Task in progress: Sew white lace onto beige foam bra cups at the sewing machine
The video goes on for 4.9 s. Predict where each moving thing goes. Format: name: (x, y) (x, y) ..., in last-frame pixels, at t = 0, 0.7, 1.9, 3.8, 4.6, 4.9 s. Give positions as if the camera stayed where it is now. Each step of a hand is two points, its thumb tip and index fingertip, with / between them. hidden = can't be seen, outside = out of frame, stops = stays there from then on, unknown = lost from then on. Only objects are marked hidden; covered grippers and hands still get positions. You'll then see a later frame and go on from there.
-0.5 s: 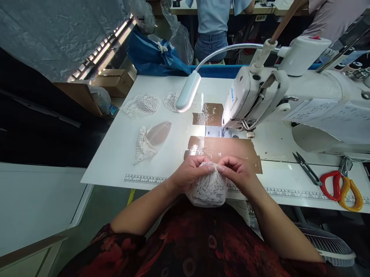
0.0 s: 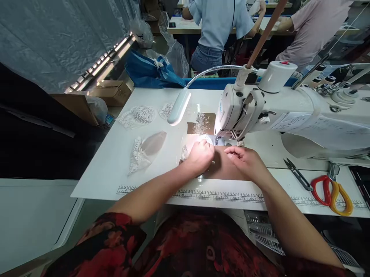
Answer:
beige foam bra cup with white lace: (197, 148) (204, 154) (201, 144) (148, 155) stops
beige foam bra cup with white lace: (148, 148) (148, 148) (148, 148) (203, 189) (202, 196) (205, 192)
left hand: (210, 151)/(208, 155) (214, 151)/(217, 149) (207, 146)/(209, 138) (194, 204)/(203, 169) (195, 202)/(202, 187) (192, 191)/(196, 185)
right hand: (229, 155)/(223, 155) (225, 156)/(216, 152) (224, 154)/(216, 149) (217, 204)/(218, 204) (208, 192)/(206, 176) (226, 181)/(213, 180)

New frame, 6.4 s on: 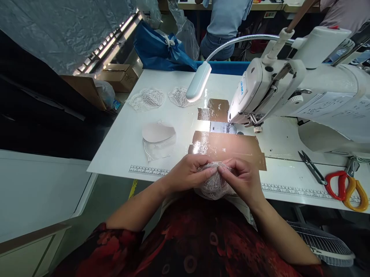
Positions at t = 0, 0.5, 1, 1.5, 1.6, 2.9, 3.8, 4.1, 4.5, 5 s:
beige foam bra cup with white lace: (213, 182) (214, 183) (192, 137) (208, 135) (210, 137) (212, 128) (215, 150) (214, 147) (212, 141) (213, 139)
left hand: (216, 171)/(215, 175) (220, 171)/(220, 173) (185, 120)/(181, 127) (227, 147)/(220, 149) (227, 143)/(223, 146) (217, 133)/(223, 129) (220, 142)/(225, 134) (221, 140)/(226, 131) (216, 136)/(223, 133) (218, 141)/(216, 144)
right hand: (219, 168)/(222, 175) (224, 167)/(225, 170) (248, 154)/(245, 150) (233, 145)/(225, 145) (233, 147)/(225, 148) (236, 143)/(226, 137) (235, 143)/(227, 138) (234, 141)/(227, 135) (241, 142)/(230, 136) (238, 142)/(231, 143)

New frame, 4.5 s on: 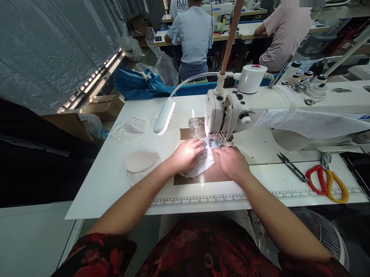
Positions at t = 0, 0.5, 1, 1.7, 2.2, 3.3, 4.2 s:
beige foam bra cup with white lace: (197, 159) (197, 158) (198, 160) (194, 158) (192, 157) (194, 159) (192, 148)
left hand: (199, 154)/(206, 150) (202, 159)/(201, 162) (199, 161)/(204, 160) (204, 166)/(210, 165) (204, 167)/(212, 166) (201, 167)/(211, 160) (202, 155)/(210, 153)
right hand: (224, 155)/(214, 151) (221, 157)/(215, 158) (221, 168)/(212, 168) (221, 169)/(212, 168) (222, 167)/(211, 164) (221, 167)/(212, 166) (220, 159)/(211, 155)

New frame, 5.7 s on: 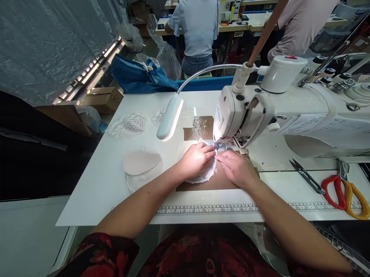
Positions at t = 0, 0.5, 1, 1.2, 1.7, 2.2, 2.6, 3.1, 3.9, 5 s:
beige foam bra cup with white lace: (201, 163) (201, 162) (205, 169) (203, 168) (202, 165) (202, 158) (202, 152) (201, 149) (200, 145) (200, 146)
left hand: (214, 158)/(216, 154) (213, 162)/(214, 156) (215, 171)/(207, 167) (211, 168)/(205, 168) (209, 165)/(215, 157) (209, 161)/(216, 153) (210, 160)/(216, 154) (212, 155)/(216, 151) (211, 163)/(213, 161) (209, 160)/(210, 161)

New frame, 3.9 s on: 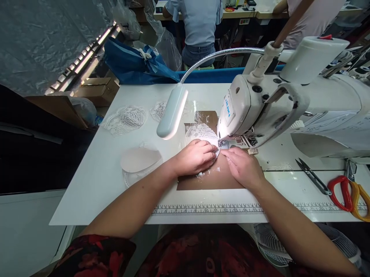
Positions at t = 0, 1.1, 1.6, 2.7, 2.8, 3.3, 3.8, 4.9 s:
right hand: (230, 158)/(220, 152) (227, 158)/(217, 153) (224, 161)/(214, 159) (229, 161)/(219, 154) (229, 159)/(219, 152) (230, 159)/(220, 153) (229, 161)/(219, 155) (224, 157)/(221, 150)

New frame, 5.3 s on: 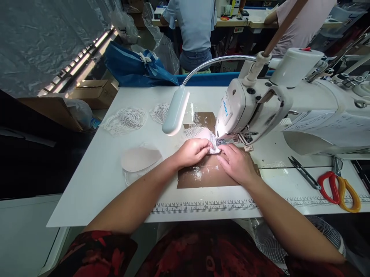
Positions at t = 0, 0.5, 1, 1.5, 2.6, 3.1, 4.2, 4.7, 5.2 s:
beige foam bra cup with white lace: (141, 162) (141, 162) (141, 162) (141, 162) (141, 162) (141, 162) (212, 179) (210, 171) (210, 171)
beige foam bra cup with white lace: (202, 139) (201, 139) (201, 140) (202, 141) (200, 135) (195, 133) (187, 136) (187, 132) hidden
left hand: (210, 149)/(213, 151) (212, 152)/(211, 156) (215, 152)/(208, 159) (214, 163)/(211, 159) (213, 151)/(214, 143) (206, 143)/(205, 136) (213, 168)/(216, 158) (194, 131)/(188, 134) unknown
right hand: (220, 155)/(218, 149) (218, 151)/(217, 154) (220, 151)/(218, 152) (227, 159)/(218, 158) (226, 157)/(215, 150) (226, 157)/(216, 151) (223, 169)/(223, 174) (220, 167)/(225, 175) (220, 167)/(224, 174)

